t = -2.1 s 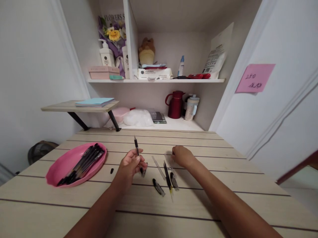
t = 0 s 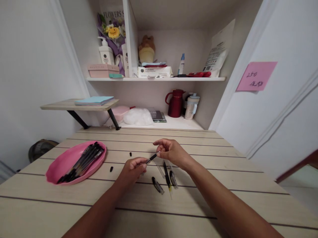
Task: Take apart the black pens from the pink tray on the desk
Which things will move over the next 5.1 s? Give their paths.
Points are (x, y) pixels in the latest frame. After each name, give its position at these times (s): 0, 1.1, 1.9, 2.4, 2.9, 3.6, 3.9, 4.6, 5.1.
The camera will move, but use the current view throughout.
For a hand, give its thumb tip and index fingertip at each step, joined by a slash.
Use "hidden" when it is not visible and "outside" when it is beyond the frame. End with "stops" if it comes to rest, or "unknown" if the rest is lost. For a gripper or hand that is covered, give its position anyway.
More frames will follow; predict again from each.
black gel pen: (148, 162) (145, 162) (147, 166) (147, 164) (145, 164) (91, 159) (118, 157) (135, 160) (140, 165)
silver pen tip cone: (158, 153) (155, 153) (153, 153) (151, 149) (149, 145) (98, 143) (123, 137) (143, 141) hidden
clear pen cap with black clip: (142, 170) (142, 170) (142, 170) (142, 170) (142, 170) (142, 170) (142, 170) (150, 155) (160, 146)
left hand: (147, 166)/(149, 162) (146, 165)/(149, 161) (150, 166)/(151, 165) (150, 166)/(149, 164) (149, 165)/(148, 162) (97, 156)/(98, 154) (120, 157)/(121, 152) (138, 160)/(139, 156) (142, 164)/(144, 162)
right hand: (158, 156)/(153, 146) (154, 150)/(158, 159) (151, 153)/(154, 152) (152, 151)/(150, 148) (154, 148)/(151, 145) (157, 145)/(157, 145) (160, 157)/(161, 159) (153, 159)/(149, 157) (163, 145)/(159, 142)

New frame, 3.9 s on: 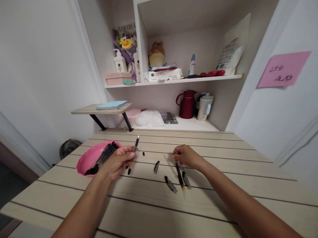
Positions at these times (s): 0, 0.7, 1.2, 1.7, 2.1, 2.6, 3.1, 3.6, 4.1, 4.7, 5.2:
black gel pen: (134, 155) (149, 158) (154, 163) (156, 165) (156, 164) (121, 146) (96, 153) hidden hidden hidden hidden
silver pen tip cone: (138, 137) (155, 141) hidden hidden hidden hidden hidden hidden hidden hidden hidden
clear pen cap with black clip: (157, 167) (162, 154) (171, 145) (165, 156) (163, 158) (129, 138) (102, 147) hidden hidden hidden hidden
left hand: (135, 155)/(136, 150) (151, 158)/(152, 155) (155, 162)/(157, 160) (158, 164)/(159, 164) (158, 166)/(159, 165) (125, 149)/(124, 145) (97, 155)/(99, 152) (117, 149)/(118, 147) (151, 162)/(153, 162) (152, 163)/(154, 164) (145, 159)/(145, 160)
right hand: (173, 157)/(174, 159) (165, 158)/(161, 156) (175, 145)/(172, 142) (168, 155)/(164, 153) (167, 157)/(163, 156) (177, 143)/(173, 141) (180, 142)/(177, 142) (184, 139)/(182, 139) (188, 146)/(186, 148) (187, 157)/(186, 160) (185, 157)/(186, 160)

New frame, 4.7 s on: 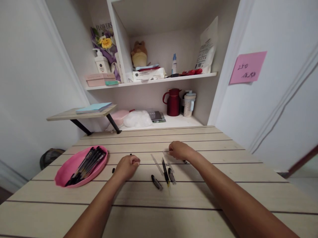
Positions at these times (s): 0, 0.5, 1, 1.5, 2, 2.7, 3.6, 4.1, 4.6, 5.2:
clear pen barrel: (166, 159) (166, 159) (166, 159) (163, 157) (144, 159) (145, 158) (148, 161) (147, 161) (149, 165) (149, 165)
black ink refill: hidden hidden hidden hidden hidden (168, 174) (172, 161) (175, 167) (163, 139) (163, 140)
left hand: (138, 164)/(140, 165) (131, 161)/(132, 162) (131, 161)/(132, 162) (138, 161)/(139, 161) (147, 164)/(149, 156) (148, 164)/(150, 159) (152, 169)/(152, 163) (150, 169)/(150, 164) (153, 174)/(153, 170) (153, 174)/(154, 169)
right hand: (171, 154)/(171, 157) (170, 155)/(171, 158) (167, 159)/(169, 156) (165, 153)/(167, 156) (148, 152)/(150, 155) (164, 162)/(165, 157) (169, 151)/(169, 156) (171, 156)/(172, 158) (170, 129)/(171, 131) (170, 130)/(171, 132)

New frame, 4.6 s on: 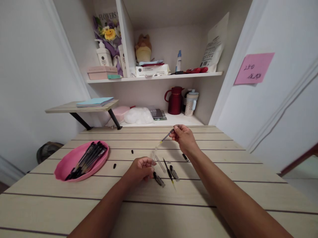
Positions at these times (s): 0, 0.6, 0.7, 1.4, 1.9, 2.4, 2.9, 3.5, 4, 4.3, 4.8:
black ink refill: (166, 136) (167, 137) (167, 137) (159, 148) (153, 154) (153, 154) (154, 155) (156, 157) (157, 157) (156, 160) hidden
black rubber pen grip: (185, 157) (185, 157) (185, 157) (185, 157) (185, 157) (186, 158) (174, 151) (167, 142) (162, 145) (159, 151) (153, 147)
left hand: (156, 171)/(156, 166) (156, 170)/(156, 166) (156, 171)/(156, 166) (155, 170)/(156, 165) (155, 166)/(155, 161) (155, 166)/(155, 161) (156, 168)/(156, 162) (157, 170)/(156, 164) (157, 170)/(156, 165) (157, 170)/(156, 164) (156, 166)/(155, 159)
right hand: (174, 126)/(175, 128) (174, 127)/(175, 129) (174, 127)/(175, 129) (163, 135)/(165, 137) (171, 136)/(171, 140) (186, 156)/(183, 153) (173, 156)/(173, 156) (170, 142)/(170, 139) (162, 144)/(162, 141) (160, 149)/(158, 148) (163, 149)/(163, 149)

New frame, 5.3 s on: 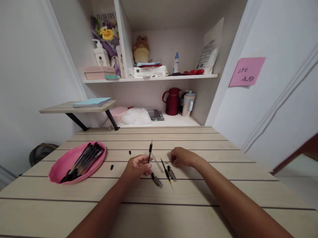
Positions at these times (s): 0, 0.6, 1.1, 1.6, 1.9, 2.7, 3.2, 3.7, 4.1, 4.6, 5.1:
clear pen barrel: (149, 163) (152, 166) (153, 166) (154, 167) (153, 165) (153, 164) (153, 164) (143, 154) (139, 152) (111, 142) (93, 140)
black rubber pen grip: (151, 148) (158, 154) (159, 156) (160, 157) (158, 155) (157, 154) (157, 155) (140, 144) (133, 144) (100, 138) (80, 137)
silver pen tip cone: (170, 156) (164, 145) (162, 151) (161, 151) (161, 151) (160, 149) (159, 150) (138, 138) (129, 140) (94, 136) (74, 136)
left hand: (153, 165)/(152, 160) (156, 172)/(156, 167) (155, 173)/(157, 168) (155, 173)/(157, 169) (156, 172)/(157, 167) (155, 171)/(156, 166) (154, 171)/(157, 167) (147, 159)/(147, 156) (144, 157)/(143, 152) (119, 145)/(116, 139) (103, 141)/(99, 137)
right hand: (177, 166)/(175, 165) (166, 145)/(164, 144) (163, 152)/(162, 150) (161, 149)/(167, 154) (160, 151)/(162, 152) (160, 151)/(159, 149) (159, 152)/(159, 150) (168, 157)/(171, 159) (170, 163)/(170, 164) (165, 159)/(163, 160) (144, 153)/(143, 153)

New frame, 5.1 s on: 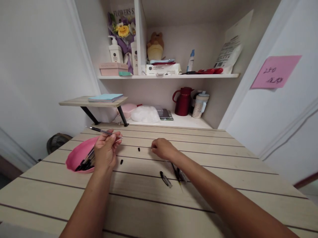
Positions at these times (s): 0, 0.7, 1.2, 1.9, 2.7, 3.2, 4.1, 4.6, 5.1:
clear pen barrel: (107, 134) (129, 139) (143, 150) (148, 152) (149, 152) (148, 153) (150, 153) (158, 158) (160, 162)
black rubber pen grip: (96, 130) (121, 133) (135, 146) (135, 149) (136, 149) (136, 148) (151, 143) (163, 151) (166, 156)
silver pen tip cone: (91, 128) (117, 130) (129, 143) (130, 147) (130, 148) (131, 146) (152, 137) (167, 147) hidden
clear pen cap with black clip: (181, 175) (181, 175) (181, 175) hidden hidden hidden (180, 170) (184, 155) (178, 145)
small black pen end plug: (139, 149) (152, 145) (169, 150) (164, 155) (164, 154) (164, 156) hidden hidden hidden
left hand: (116, 136)/(113, 131) (136, 143)/(133, 139) (153, 151)/(149, 151) (155, 153)/(152, 153) (156, 154)/(156, 153) (157, 155)/(156, 154) (155, 156)/(157, 152) (160, 159)/(162, 160) (162, 163)/(164, 165)
right hand: (154, 151)/(152, 151) (154, 148)/(151, 146) (169, 152)/(169, 150) (164, 159)/(165, 155) (165, 157)/(162, 157) (163, 160)/(162, 161) (182, 173)/(180, 166) (184, 155)/(184, 153) (181, 144)/(182, 141)

